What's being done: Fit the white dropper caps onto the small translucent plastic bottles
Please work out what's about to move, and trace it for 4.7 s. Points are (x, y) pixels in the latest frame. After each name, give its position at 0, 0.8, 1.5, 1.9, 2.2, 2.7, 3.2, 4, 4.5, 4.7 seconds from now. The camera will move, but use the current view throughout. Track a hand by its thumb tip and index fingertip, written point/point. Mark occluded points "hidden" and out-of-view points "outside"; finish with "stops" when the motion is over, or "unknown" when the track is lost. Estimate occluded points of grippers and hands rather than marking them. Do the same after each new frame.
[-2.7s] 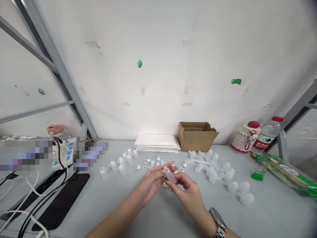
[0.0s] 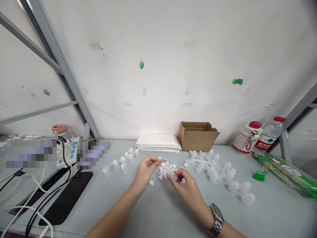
small translucent plastic bottle: (170, 173) (171, 174) (171, 173) (171, 171) (171, 174) (171, 170) (170, 172) (173, 169) (175, 165) (173, 166)
white dropper cap with tether: (164, 166) (166, 168) (167, 168) (167, 166) (166, 170) (166, 165) (166, 166) (168, 164) (170, 159) (168, 161)
left hand: (162, 160)/(160, 162) (166, 165)/(165, 163) (165, 164)/(164, 162) (164, 164)/(163, 161) (167, 168)/(167, 169) (164, 162)/(163, 162) (165, 164)/(164, 161) (165, 162)/(166, 161) (165, 164)/(165, 166) (159, 158)/(159, 157)
right hand: (171, 177)/(173, 178) (173, 177)/(173, 178) (174, 167)/(171, 178) (175, 168)/(170, 179) (169, 174)/(170, 178) (171, 174)/(170, 175) (173, 172)/(169, 183) (177, 167)/(171, 178) (180, 165)/(176, 173) (178, 167)/(175, 175)

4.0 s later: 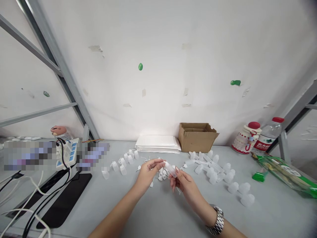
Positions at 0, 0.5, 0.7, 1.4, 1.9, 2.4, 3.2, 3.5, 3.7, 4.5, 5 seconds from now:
left hand: (164, 164)/(165, 162) (165, 165)/(165, 167) (158, 159)/(158, 158) (157, 159)/(161, 158) (157, 160)/(161, 160) (160, 160)/(163, 161) (158, 159)/(162, 159) (159, 160)/(162, 160) (158, 160)/(161, 159) (157, 161)/(161, 162) (157, 161)/(161, 162)
right hand: (176, 168)/(170, 179) (180, 166)/(175, 174) (178, 168)/(174, 176) (173, 179)/(171, 178) (173, 179)/(171, 179) (173, 178)/(171, 176) (174, 178)/(171, 177) (174, 179)/(170, 177) (174, 179)/(171, 177) (175, 183)/(172, 177) (175, 182)/(172, 178)

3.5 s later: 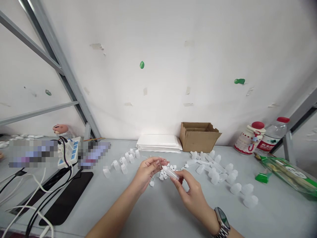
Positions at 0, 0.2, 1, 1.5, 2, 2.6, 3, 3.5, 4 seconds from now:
small translucent plastic bottle: (171, 174) (171, 173) (172, 175) (172, 175) (172, 175) (168, 178) (154, 149) (135, 153) (138, 152)
white dropper cap with tether: (165, 169) (165, 168) (166, 171) (166, 170) (166, 169) (165, 173) (153, 144) (135, 148) (138, 148)
left hand: (160, 160)/(163, 160) (160, 159)/(163, 159) (158, 161)/(162, 161) (159, 160)/(163, 162) (162, 161)/(166, 160) (166, 164)/(172, 165) (167, 181)/(172, 169) (168, 184)/(174, 172) (159, 167)/(162, 158)
right hand: (175, 179)/(172, 177) (176, 179)/(173, 177) (177, 183)/(173, 177) (176, 182)/(173, 178) (174, 180)/(172, 179) (168, 182)/(167, 176) (155, 151)/(159, 153) (141, 152)/(144, 152) (175, 152)/(172, 149)

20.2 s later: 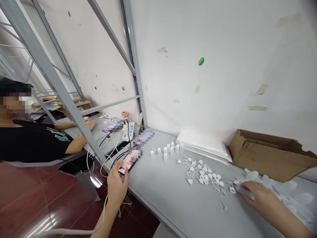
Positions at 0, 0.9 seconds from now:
left hand: (127, 169)/(121, 160) (172, 168)/(176, 163)

